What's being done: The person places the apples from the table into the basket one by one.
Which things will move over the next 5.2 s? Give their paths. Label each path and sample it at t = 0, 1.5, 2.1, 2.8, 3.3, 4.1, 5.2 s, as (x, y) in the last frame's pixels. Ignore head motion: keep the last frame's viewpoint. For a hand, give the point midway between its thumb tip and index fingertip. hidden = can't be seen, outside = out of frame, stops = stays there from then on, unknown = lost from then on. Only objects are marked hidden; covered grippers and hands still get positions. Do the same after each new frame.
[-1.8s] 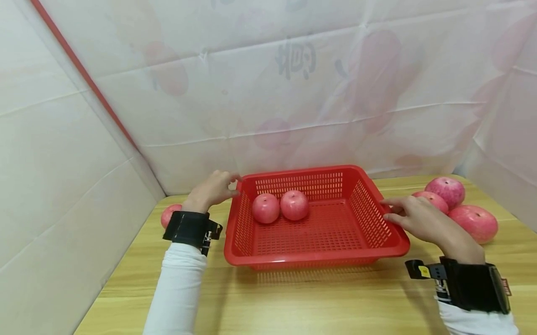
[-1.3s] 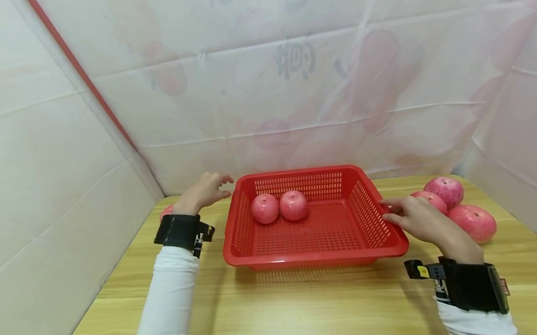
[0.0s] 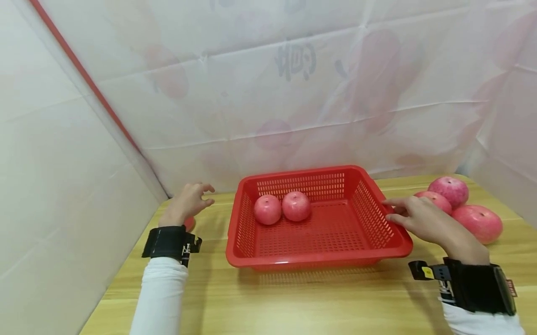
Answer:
pink-red apple: (185, 222) (185, 222) (185, 222) (180, 218) (181, 218) (182, 219) (183, 211)
left hand: (215, 198) (192, 209) (190, 210) (188, 217) (188, 218) (188, 218) (188, 210)

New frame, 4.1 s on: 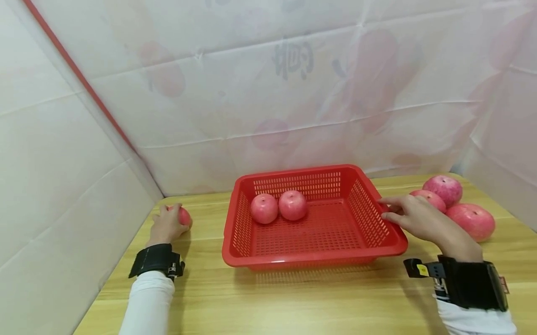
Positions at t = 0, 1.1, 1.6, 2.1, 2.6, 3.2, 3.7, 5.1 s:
pink-red apple: (177, 219) (178, 210) (187, 204) (194, 200) (201, 194) (206, 188) (216, 182) (242, 174)
left hand: (184, 217) (184, 210) (192, 204) (199, 199) (208, 194) (212, 187) (221, 181) (250, 173)

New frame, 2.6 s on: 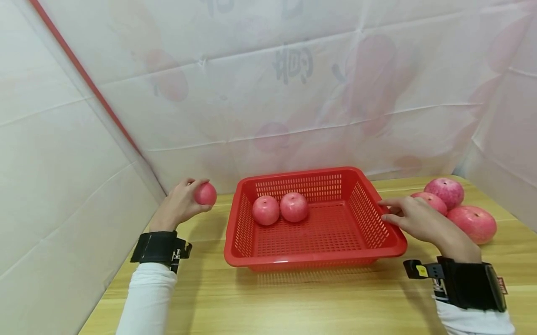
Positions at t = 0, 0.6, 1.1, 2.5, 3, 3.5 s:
pink-red apple: (204, 195) (209, 189) (218, 184) (244, 176) (255, 175) (263, 174)
left hand: (210, 195) (215, 189) (224, 183) (252, 175) (263, 175) (272, 174)

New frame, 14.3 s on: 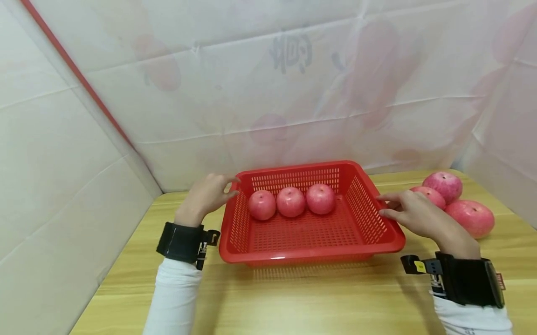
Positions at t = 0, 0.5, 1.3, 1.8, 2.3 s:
left hand: (242, 189) (239, 204) (239, 208) stops

